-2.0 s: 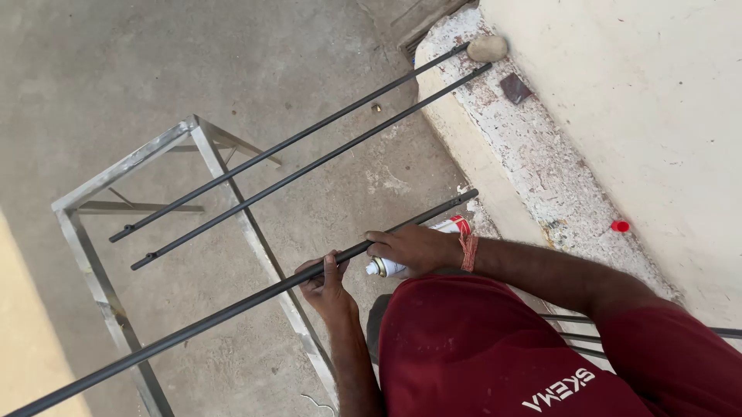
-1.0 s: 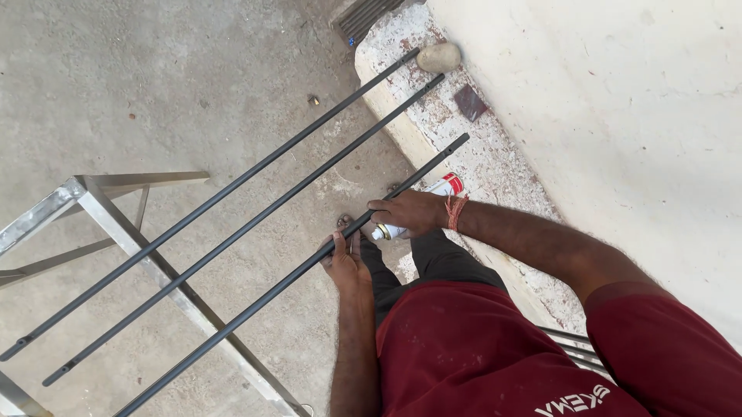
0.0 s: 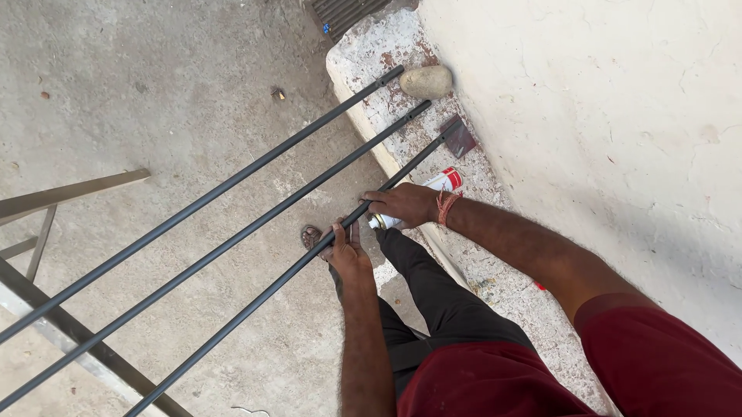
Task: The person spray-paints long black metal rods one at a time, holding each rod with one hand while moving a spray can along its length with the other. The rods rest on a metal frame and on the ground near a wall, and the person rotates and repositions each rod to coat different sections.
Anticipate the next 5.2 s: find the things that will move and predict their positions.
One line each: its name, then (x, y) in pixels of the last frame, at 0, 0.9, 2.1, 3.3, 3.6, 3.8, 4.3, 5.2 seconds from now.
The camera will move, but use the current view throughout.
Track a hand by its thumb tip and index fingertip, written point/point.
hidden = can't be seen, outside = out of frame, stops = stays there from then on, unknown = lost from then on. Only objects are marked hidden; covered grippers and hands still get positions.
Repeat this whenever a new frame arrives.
white and red spray can: (417, 198) (418, 194) (422, 197) (420, 252) (446, 260) (427, 237) outside outside
long black metal rod with pegs: (284, 278) (282, 275) (283, 277) (260, 293) stops
left hand: (336, 225)/(336, 225) (340, 220)/(338, 221) (344, 221)/(341, 222) (351, 244)/(350, 243) (360, 266)/(364, 265) (363, 274)/(366, 270) (338, 314)/(341, 308) (412, 318)/(416, 306)
right hand: (398, 227)/(372, 211) (400, 223)/(371, 206) (405, 225)/(378, 205) (413, 270)/(401, 241) (411, 270)/(390, 228) (389, 226)/(363, 166) outside outside

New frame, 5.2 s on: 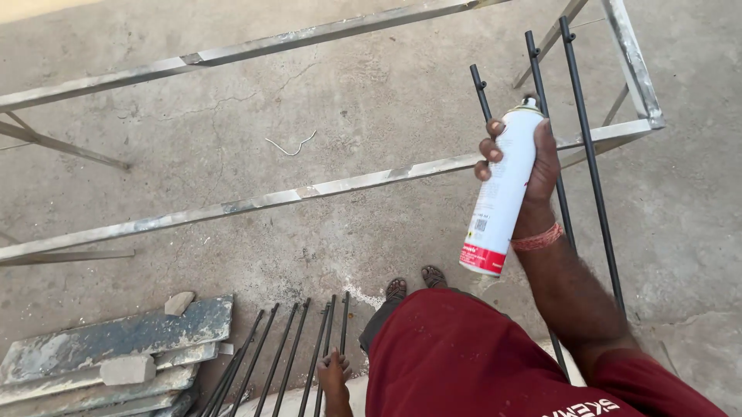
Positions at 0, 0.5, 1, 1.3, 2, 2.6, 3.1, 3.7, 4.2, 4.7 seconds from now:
white and red spray can: (502, 190) (451, 302) (459, 321) (478, 330) (436, 327) (408, 338) (399, 305) (375, 280) (342, 250) (347, 233)
long black metal rod with pegs: (342, 351) (342, 351) (342, 351) (342, 351) outside outside (242, 401) (232, 383) (158, 294) (191, 149)
left hand: (334, 346)/(336, 352) (349, 356)/(350, 360) (364, 408)/(366, 416) outside outside (275, 400)/(272, 393) (263, 330)/(259, 327) (262, 319)/(260, 317) (249, 293)/(246, 294) (208, 228)/(219, 239)
right hand: (534, 138)/(513, 112) (436, 250)/(399, 219) (468, 297)/(426, 255) (487, 289)/(455, 287) (454, 295)/(411, 278) (420, 319)/(387, 295) (410, 286)/(392, 234) (389, 265)/(378, 207) (352, 230)/(360, 164) (363, 210)/(389, 146)

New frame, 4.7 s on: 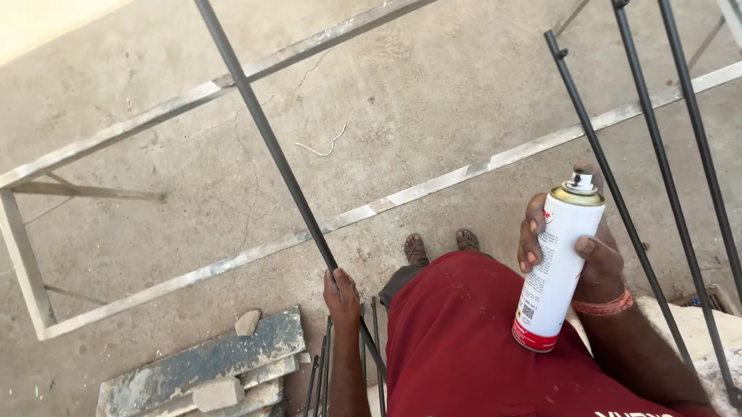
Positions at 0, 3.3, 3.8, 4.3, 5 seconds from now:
white and red spray can: (558, 264) (643, 115) (620, 117) (625, 116) (549, 100)
long black metal rod with pegs: (296, 195) hidden hidden hidden (372, 201)
right hand: (584, 239)/(579, 162) (612, 71)/(659, 17) (588, 80)/(638, 24) (596, 82)/(648, 38) (517, 94)/(544, 49)

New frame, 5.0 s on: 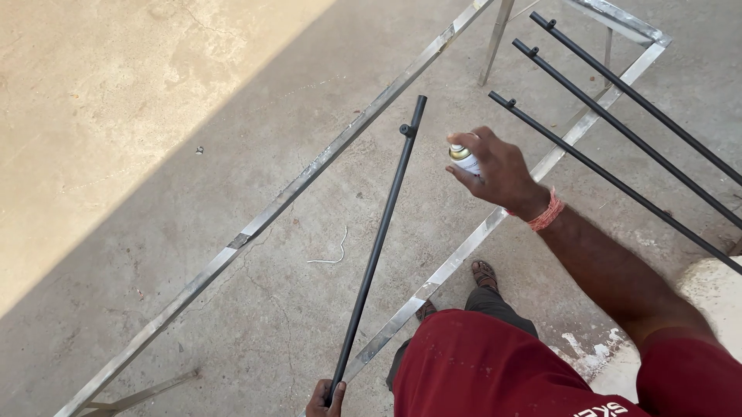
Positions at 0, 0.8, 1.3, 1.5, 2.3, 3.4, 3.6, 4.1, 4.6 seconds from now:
white and red spray can: (478, 171) (462, 247) (465, 198) (466, 269) (505, 206) (518, 179) (546, 168) (520, 183) (500, 171)
long black metal rod with pegs: (364, 290) (371, 275) (374, 276) (374, 276) (377, 278) (380, 285) (377, 286) (369, 285) (370, 280)
left hand: (341, 382)/(337, 390) (342, 370)/(339, 380) (345, 372)/(343, 382) (344, 370)/(341, 367) (346, 370)/(338, 366) (342, 366)/(342, 369) (340, 364)/(336, 366) stops
right hand: (450, 172)/(455, 138) (428, 256)/(415, 232) (441, 206)/(443, 177) (433, 291)/(415, 266) (459, 210)/(446, 182) (486, 172)/(500, 134) (511, 139)/(539, 93) (486, 177)/(492, 135) (472, 170)/(479, 133)

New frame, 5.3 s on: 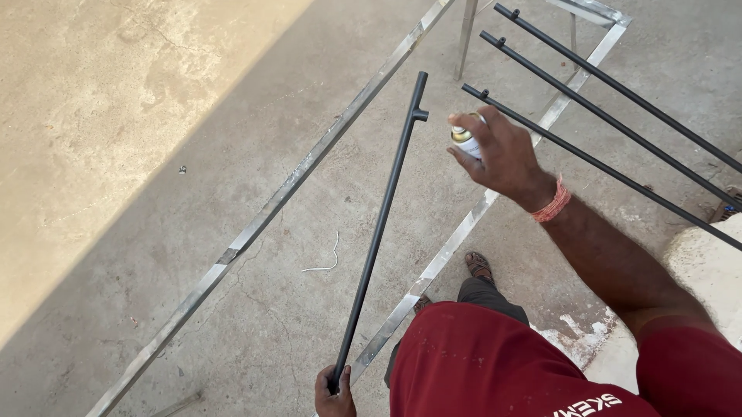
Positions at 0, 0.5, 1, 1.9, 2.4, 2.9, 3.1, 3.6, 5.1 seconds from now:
white and red spray can: (480, 151) (506, 132) (473, 240) (459, 155) (441, 153) (441, 240) (426, 161) (440, 235) (400, 226)
long black metal rod with pegs: (366, 273) (369, 276) (371, 252) (369, 215) (372, 215) (371, 213) (369, 216) (379, 215) (350, 233)
left hand: (346, 369)/(338, 369) (348, 368)/(339, 370) (350, 354)/(344, 357) (368, 347)/(371, 366) (370, 348)/(373, 367) (361, 348)/(380, 362) (359, 352)/(384, 362) (364, 354)/(385, 361) (375, 356)/(390, 369)
right hand: (450, 154)/(456, 118) (467, 119)/(485, 83) (442, 240)/(442, 191) (426, 141)/(440, 106) (411, 159)/(408, 125) (409, 271)/(381, 256) (404, 180)/(392, 151) (405, 257)/(383, 235) (387, 244)/(372, 219)

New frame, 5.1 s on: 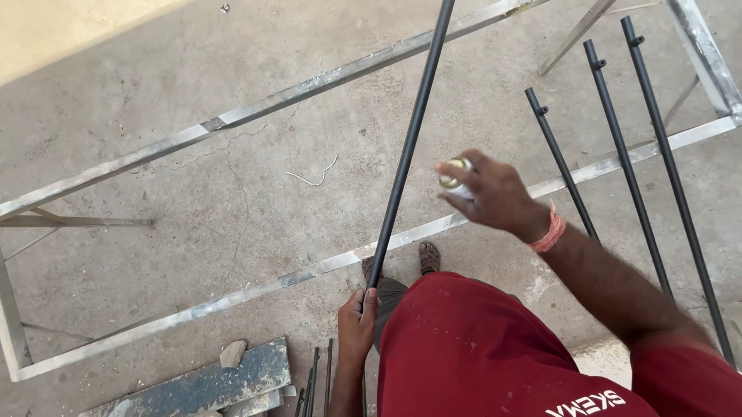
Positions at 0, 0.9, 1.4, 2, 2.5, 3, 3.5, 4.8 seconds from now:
white and red spray can: (466, 185) (469, 238) (490, 142) (526, 112) (460, 229) (432, 236) (445, 209) (463, 204)
long black metal rod with pegs: (403, 171) (405, 165) (403, 166) (403, 175) (388, 154) (396, 145) (378, 132) (374, 139)
left hand: (372, 290)/(378, 307) (379, 289)/(372, 293) (381, 291)/(385, 295) (375, 289)/(395, 305) (367, 265)/(385, 280) (365, 214)/(373, 185) (381, 259)/(383, 271) (379, 255)/(375, 261)
right hand: (443, 197)/(445, 165) (430, 252)/(413, 228) (455, 146)/(469, 113) (481, 102)/(513, 66) (438, 254)/(438, 219) (405, 243)/(392, 192) (412, 224)/(403, 175) (415, 227)/(389, 219)

